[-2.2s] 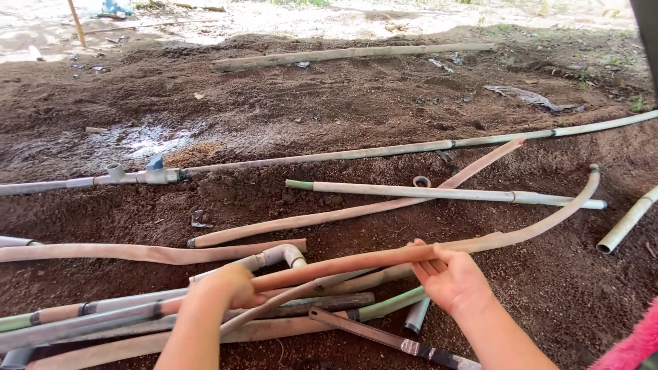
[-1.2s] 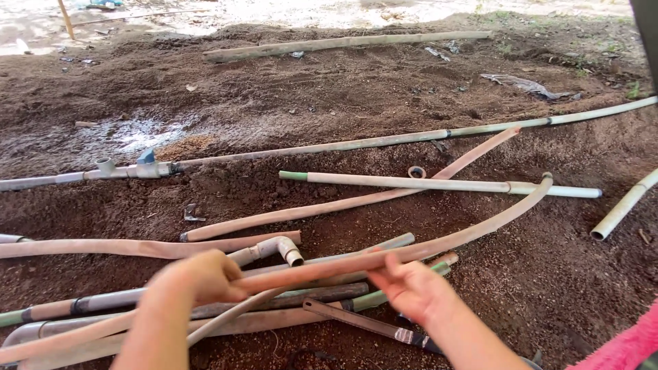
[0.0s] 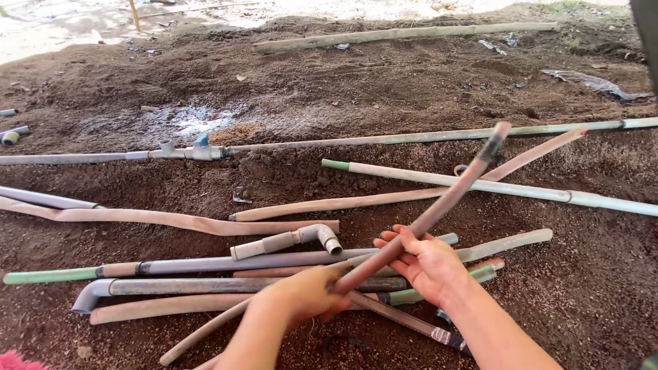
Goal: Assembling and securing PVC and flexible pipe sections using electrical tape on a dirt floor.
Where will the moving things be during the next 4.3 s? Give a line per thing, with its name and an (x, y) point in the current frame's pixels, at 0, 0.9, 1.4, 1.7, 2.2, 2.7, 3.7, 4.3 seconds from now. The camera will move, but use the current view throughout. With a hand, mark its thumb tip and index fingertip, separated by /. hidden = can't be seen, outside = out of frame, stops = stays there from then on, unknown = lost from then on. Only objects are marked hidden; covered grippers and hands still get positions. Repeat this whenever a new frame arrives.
reddish-brown flexible hose with black-taped end: (360, 273) (301, 324) (311, 273) (289, 287) (289, 287) (289, 287) outside outside
grey PVC elbow pipe fitting: (288, 239) (288, 239) (288, 239) (297, 235) (301, 222) (400, 240) (456, 251) (489, 247)
left hand: (342, 306)/(342, 299) (402, 237)/(395, 255) (306, 241)/(321, 278) (271, 252)/(248, 234) (285, 243)/(268, 247) (363, 238)/(364, 238) (398, 294)/(402, 318) (414, 296)/(416, 313)
right hand: (402, 231)/(396, 230) (328, 352)/(324, 345) (378, 308)/(370, 312) (371, 309)/(366, 315) (372, 294)/(366, 298) (407, 215)/(378, 229) (451, 233)/(455, 242) (490, 226)/(492, 239)

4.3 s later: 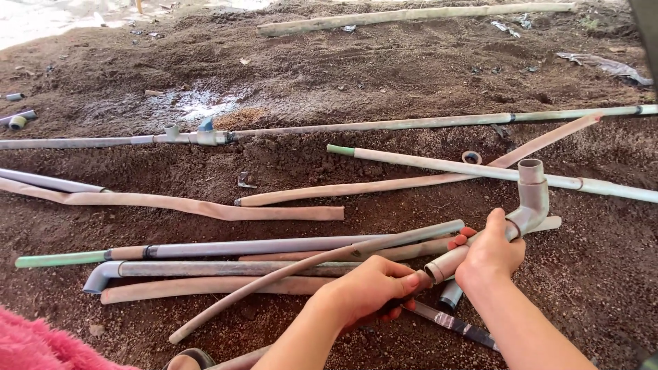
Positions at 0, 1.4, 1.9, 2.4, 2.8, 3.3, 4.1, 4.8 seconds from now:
reddish-brown flexible hose with black-taped end: (257, 357) (276, 345) (284, 354) (336, 316) (287, 334) (264, 340) (297, 331) (303, 311)
grey PVC elbow pipe fitting: (499, 232) (462, 227) (472, 236) (465, 234) (480, 238) (467, 222) (472, 245) (434, 223)
left hand: (420, 280)/(421, 296) (402, 300)/(380, 300) (380, 317)/(364, 315) (408, 321)/(384, 323) (377, 304)/(374, 303) (404, 296)/(403, 313) (413, 284)/(395, 297) (400, 255)/(384, 274)
right hand: (499, 212)/(501, 225) (447, 210)/(449, 221) (439, 230)/(454, 246) (438, 210)/(448, 230) (447, 227)/(459, 240) (422, 214)/(423, 228) (435, 237)/(436, 245) (445, 244)/(458, 238)

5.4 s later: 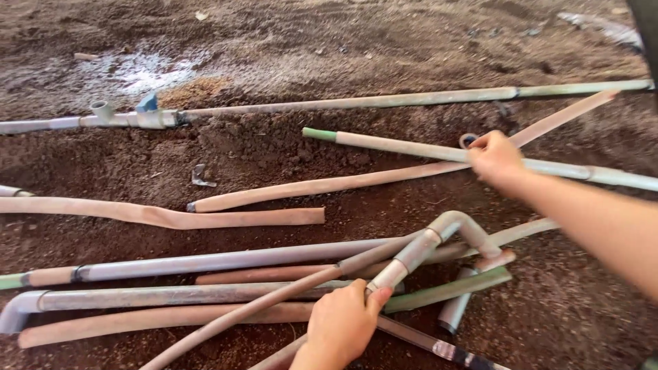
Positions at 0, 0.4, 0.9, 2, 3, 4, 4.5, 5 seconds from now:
reddish-brown flexible hose with black-taped end: (283, 357) (282, 351) (279, 356) (269, 361) outside stops
grey PVC elbow pipe fitting: (427, 243) (420, 240) (424, 241) (430, 246) (408, 329) stops
roll of black electrical tape: (470, 142) (466, 140) (470, 141) (412, 168) (405, 297) (384, 299) (370, 286) (392, 290)
left hand: (387, 290)/(364, 304) (383, 290)/(360, 307) (387, 290)/(362, 309) (381, 292)/(363, 307) (379, 239)/(408, 243) (351, 268)/(372, 223) (384, 264)/(370, 216) (389, 292)/(385, 200)
right hand: (472, 151)/(472, 151) (459, 142)/(481, 156) (458, 143)/(481, 158) (408, 171)/(414, 173) (414, 267)/(396, 275) (391, 292)/(371, 265) (367, 281)/(350, 267) (399, 252)/(383, 245)

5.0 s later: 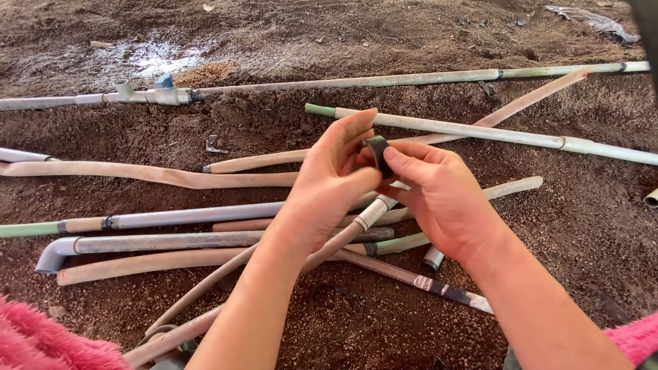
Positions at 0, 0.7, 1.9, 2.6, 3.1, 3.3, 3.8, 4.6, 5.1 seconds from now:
roll of black electrical tape: (377, 157) (375, 148) (379, 154) (383, 157) (385, 163) (385, 162) (391, 158) (408, 166) (388, 176)
left hand: (377, 172)/(374, 112) (362, 140)/(382, 138) (368, 149)/(372, 150) (381, 147)/(369, 146) (385, 153)/(377, 153) (383, 154)/(376, 155) (391, 150)/(380, 147) (387, 157)/(376, 163) (388, 162)/(373, 166)
right hand: (385, 152)/(373, 150) (381, 148)/(362, 146) (375, 172)/(361, 157) (380, 168)/(366, 157) (386, 175)/(370, 166) (386, 173)/(369, 163) (390, 170)/(374, 160) (404, 180)/(393, 173) (394, 184)/(374, 171)

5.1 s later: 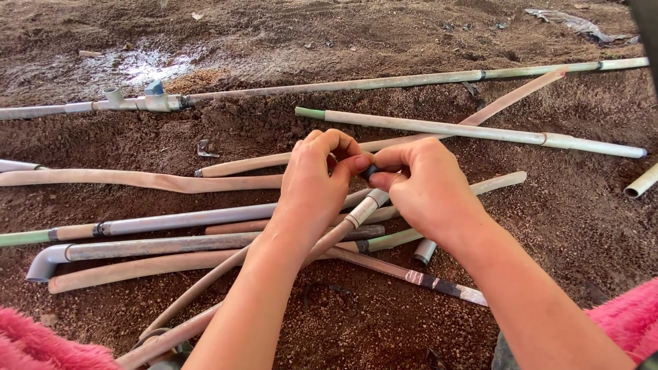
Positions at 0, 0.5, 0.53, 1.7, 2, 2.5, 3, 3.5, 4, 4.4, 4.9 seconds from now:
reddish-brown flexible hose with black-taped end: (200, 322) (200, 322) (200, 322) (200, 322) (200, 322) (239, 300) (215, 293) (193, 314) (190, 320) (196, 318) (206, 311)
grey PVC elbow pipe fitting: (379, 196) (379, 196) (379, 196) (379, 196) (379, 196) (388, 186) (395, 133) (398, 139) (402, 143) (400, 141) (396, 136)
roll of black electrical tape: (371, 171) (372, 193) (373, 196) (375, 213) (363, 230) (390, 247) (382, 234) (363, 217) stops
left hand: (371, 157)/(357, 162) (372, 178)/(359, 184) (371, 180)/(358, 186) (363, 211)/(363, 207) (344, 183)/(341, 189) (339, 253)/(326, 240) (333, 215)/(338, 187) (349, 212)/(349, 192) (354, 203)/(346, 194) (355, 190)/(347, 195) (347, 186)/(342, 192)
right hand: (377, 178)/(358, 167) (374, 202)/(374, 192) (371, 205)/(371, 194) (380, 224)/(371, 203) (356, 206)/(345, 205) (384, 229)/(378, 231) (370, 218)/(364, 213) (359, 196)/(374, 185) (355, 189)/(379, 182) (363, 185)/(372, 180) (353, 196)/(374, 173)

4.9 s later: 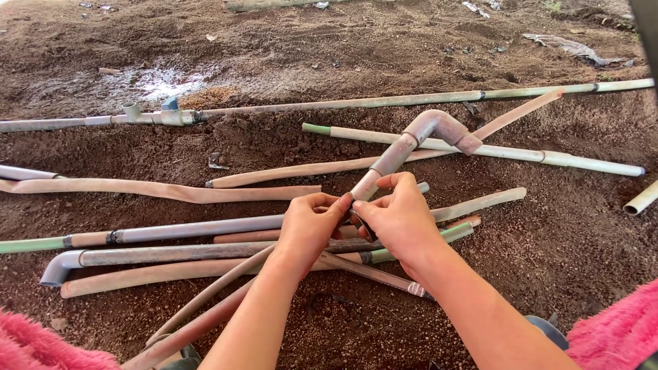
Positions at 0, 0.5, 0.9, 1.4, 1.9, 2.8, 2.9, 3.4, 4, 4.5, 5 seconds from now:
reddish-brown flexible hose with black-taped end: (221, 310) (220, 311) (209, 312) (289, 256) (288, 276) (298, 292) (298, 293) (294, 287) (285, 284) (292, 286) (195, 342)
grey PVC elbow pipe fitting: (399, 151) (397, 149) (407, 143) (400, 138) (407, 158) (412, 169) (411, 169) (412, 172) (404, 174) (407, 178) (399, 173)
roll of black electrical tape: (367, 227) (368, 221) (369, 219) (359, 222) (357, 228) (340, 237) (338, 234) (320, 218) (327, 211) (334, 213) (337, 211)
left hand: (352, 198)/(347, 203) (348, 195)/(347, 205) (350, 190)/(349, 202) (350, 195)/(341, 213) (356, 211)/(349, 232) (351, 206)/(341, 233) (347, 204)/(334, 230) (312, 188)/(305, 221) (332, 178)/(332, 207) (331, 185)/(329, 215) (339, 182)/(319, 208)
right hand: (358, 207)/(378, 186) (364, 211)/(379, 198) (364, 212)/(383, 203) (346, 215)/(356, 198) (353, 199)/(353, 212) (350, 231)/(357, 229) (349, 232)/(356, 229) (349, 234)/(355, 229) (345, 225)/(354, 224) (339, 229)/(353, 229) (342, 222)/(352, 226)

